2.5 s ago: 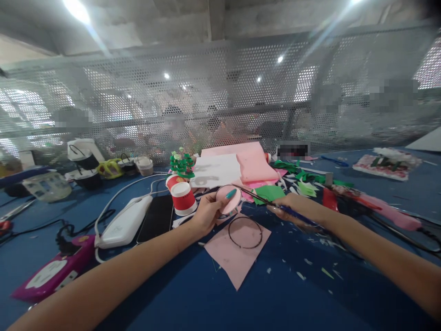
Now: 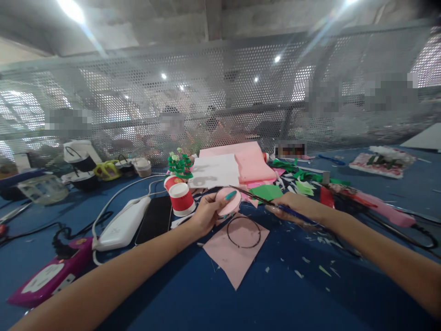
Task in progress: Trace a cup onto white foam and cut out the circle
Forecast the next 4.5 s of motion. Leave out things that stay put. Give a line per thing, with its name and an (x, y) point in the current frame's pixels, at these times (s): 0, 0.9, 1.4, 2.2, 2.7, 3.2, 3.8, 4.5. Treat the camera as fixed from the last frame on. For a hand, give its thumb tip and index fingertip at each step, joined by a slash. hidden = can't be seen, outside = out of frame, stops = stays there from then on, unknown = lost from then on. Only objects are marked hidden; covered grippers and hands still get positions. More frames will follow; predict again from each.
blue-handled scissors: (274, 204) (275, 206) (274, 205) (275, 206) (274, 205) (274, 194) (270, 196) (265, 203)
right hand: (269, 212)/(286, 217) (269, 215)/(286, 218) (271, 216)/(287, 218) (268, 215)/(285, 220) (270, 214)/(287, 217) (270, 200)/(279, 201) (269, 202)/(272, 198) (265, 210)/(268, 206)

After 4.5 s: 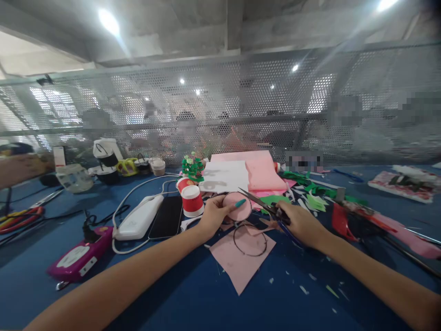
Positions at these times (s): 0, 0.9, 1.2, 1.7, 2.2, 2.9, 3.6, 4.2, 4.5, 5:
pink foam circle: (238, 206) (242, 210) (242, 210) (242, 210) (232, 196) (237, 191) (242, 202) stops
blue-handled scissors: (274, 212) (273, 213) (274, 213) (274, 214) (291, 197) (294, 198) (291, 199) (301, 195) (303, 193) (296, 192)
white foam sheet: (225, 176) (225, 176) (225, 176) (225, 176) (225, 176) (225, 176) (225, 176) (225, 176) (232, 171) (240, 128)
left hand: (240, 203)/(236, 204) (244, 207)/(240, 207) (245, 208)/(241, 208) (245, 209)/(241, 208) (236, 203)/(223, 181) (225, 195)/(229, 182) unknown
right hand: (274, 220)/(277, 216) (271, 221)/(277, 219) (272, 221)/(277, 220) (272, 222)/(277, 220) (283, 200)/(287, 206) (284, 200)/(288, 206) (282, 203)/(287, 208) (281, 198)/(286, 204) (286, 197)/(288, 204) (283, 204)/(286, 205)

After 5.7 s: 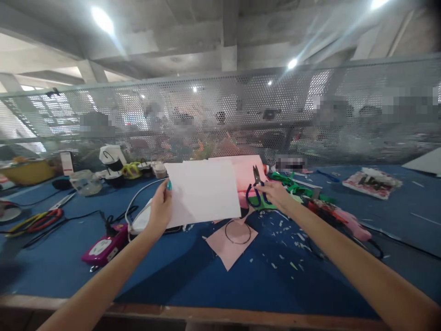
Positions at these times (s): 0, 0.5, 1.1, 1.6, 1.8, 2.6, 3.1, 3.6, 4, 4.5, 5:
blue-handled scissors: (259, 187) (245, 182) stops
white foam sheet: (203, 190) (243, 242) (217, 195) (231, 236) (235, 240) stops
white marker pen: hidden hidden hidden hidden (275, 187) (279, 182) (255, 201) (253, 215) (279, 207) (266, 203) (265, 203)
left hand: (171, 190)/(171, 178) (220, 221)/(219, 206) (201, 214)/(207, 197) (229, 263)/(247, 257) (231, 263)/(246, 252) (246, 271)/(257, 242) (222, 208)/(220, 190) (240, 219)/(240, 220) (227, 210)/(229, 215) (224, 204)/(225, 201) unknown
right hand: (254, 186)/(253, 183) (238, 173)/(240, 171) (273, 201)/(273, 196) (272, 199)/(272, 194) (264, 189)/(266, 189) (274, 171)/(269, 181) (257, 191)/(254, 203) (254, 201)/(249, 213) (275, 194)/(271, 209) (257, 200)/(259, 198) (256, 200)/(257, 197)

